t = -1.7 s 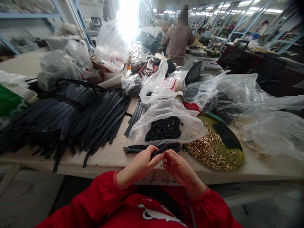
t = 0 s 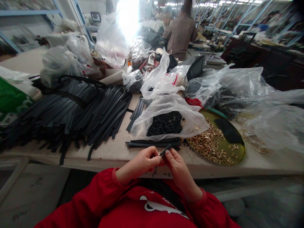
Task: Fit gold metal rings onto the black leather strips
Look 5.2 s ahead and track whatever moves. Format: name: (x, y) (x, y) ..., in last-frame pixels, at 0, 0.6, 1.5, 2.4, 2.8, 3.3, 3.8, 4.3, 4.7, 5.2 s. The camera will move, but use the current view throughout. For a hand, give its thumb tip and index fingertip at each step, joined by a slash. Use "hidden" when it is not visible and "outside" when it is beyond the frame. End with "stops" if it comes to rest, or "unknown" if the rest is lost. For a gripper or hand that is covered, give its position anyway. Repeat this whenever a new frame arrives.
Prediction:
black leather strip: (162, 153) (162, 152) (155, 133) (155, 144) (157, 145) (158, 148) (157, 149) (157, 149) (153, 150) (155, 155)
small black loop: hidden hidden (165, 128) (161, 143) (163, 144) (163, 145) (161, 147) hidden hidden hidden
left hand: (161, 157)/(158, 159) (160, 154)/(158, 154) (154, 136)/(155, 141) (158, 146)/(157, 148) (159, 147)/(159, 151) (159, 151)/(159, 157) (161, 149)/(162, 155) (157, 151)/(159, 146) (157, 151)/(152, 151) (157, 156)/(156, 153)
right hand: (167, 151)/(163, 156) (162, 155)/(162, 157) (165, 128)/(162, 128) (160, 146)/(157, 145) (166, 144)/(166, 143) (165, 146)/(165, 144) (165, 147)/(164, 144) (160, 151)/(160, 153) (161, 151)/(158, 148) (159, 159)/(160, 154)

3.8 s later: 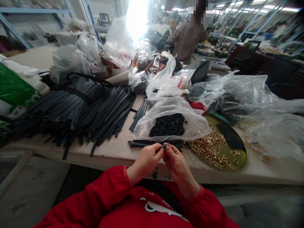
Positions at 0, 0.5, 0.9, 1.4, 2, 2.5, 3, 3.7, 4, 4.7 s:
black leather strip: (161, 149) (160, 149) (156, 150) (158, 155) (161, 156) (162, 155) (158, 160) (159, 161) (160, 166) (161, 168)
gold metal ring: hidden hidden (160, 150) (163, 153) (166, 155) (168, 152) hidden hidden hidden hidden
left hand: (164, 149)/(165, 155) (160, 151)/(162, 146) (160, 151)/(155, 151) (160, 156)/(159, 153) (162, 159)/(162, 161) (160, 158)/(162, 161) (158, 154)/(161, 161) (161, 166)/(161, 161) (162, 167)/(163, 166) (160, 168)/(164, 161)
right hand: (168, 147)/(167, 145) (163, 151)/(163, 153) (164, 151)/(161, 148) (163, 158)/(163, 154) (169, 151)/(167, 155) (169, 150)/(166, 150) (162, 157)/(163, 158) (163, 159)/(165, 163) (163, 164)/(165, 166) (164, 168)/(164, 169)

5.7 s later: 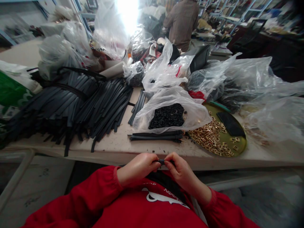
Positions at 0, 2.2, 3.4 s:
small bundle of black leather strips: (155, 136) (182, 152) hidden
right hand: (166, 162)/(166, 164) (190, 153)/(187, 149) unknown

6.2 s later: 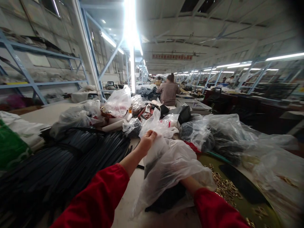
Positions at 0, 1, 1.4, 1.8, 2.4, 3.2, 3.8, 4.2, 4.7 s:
black leather strip: hidden hidden hidden hidden (114, 192) outside outside outside outside
left hand: (158, 132)/(157, 136) (151, 196)/(145, 172) (147, 185)/(143, 167) (125, 175)/(122, 173) (112, 175)/(115, 176) outside outside outside outside

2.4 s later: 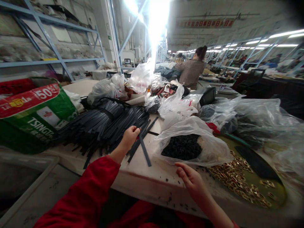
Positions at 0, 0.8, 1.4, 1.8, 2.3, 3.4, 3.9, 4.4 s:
black leather strip: (142, 142) (155, 177) (162, 181) (161, 184) (173, 187) (174, 179) (176, 185) (177, 187)
small black loop: hidden hidden hidden hidden hidden (189, 170) (188, 181) (186, 189)
left hand: (141, 131)/(141, 133) (153, 175)/(153, 175) (155, 176)/(159, 179) (167, 183)/(166, 179) (177, 184)/(181, 189) (177, 178)/(180, 183) (177, 186)/(175, 194) (180, 190)/(177, 198)
right hand: (179, 169)/(175, 163) (191, 179)/(191, 183) (198, 187)/(198, 192) (198, 182)/(187, 177) (188, 168)/(184, 165) (191, 169)/(189, 169) (189, 181)/(191, 178) (187, 192)/(189, 190)

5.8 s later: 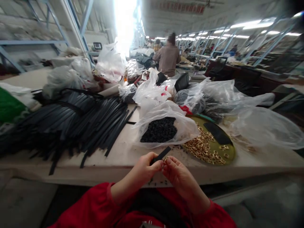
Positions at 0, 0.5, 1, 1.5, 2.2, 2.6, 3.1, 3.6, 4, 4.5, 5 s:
black leather strip: (155, 160) (151, 158) (153, 169) (152, 172) (152, 169) (152, 168) (151, 154) (147, 150) (148, 152) (149, 158) (151, 162)
gold metal ring: (165, 161) (162, 162) (156, 166) (152, 170) (154, 168) (153, 167) hidden hidden hidden hidden hidden
small black loop: hidden hidden hidden hidden hidden hidden (166, 135) (164, 135) (156, 148) (156, 153) (156, 159)
left hand: (162, 162)/(161, 164) (153, 159)/(152, 167) (155, 171)/(156, 172) (153, 174)/(152, 179) (153, 171)/(151, 176) (154, 169)/(151, 174) (153, 155)/(154, 159) (152, 149)/(152, 155) (151, 152)/(151, 157) (151, 158)/(151, 162) (154, 164)/(157, 162)
right hand: (168, 160)/(167, 162) (163, 161)/(163, 158) (157, 166)/(158, 167) (156, 170)/(157, 174) (156, 167)/(157, 170) (155, 167)/(158, 169) (166, 138)/(165, 139) (164, 136)/(165, 138) (157, 149)/(157, 149) (156, 154)/(158, 155) (157, 157)/(157, 156)

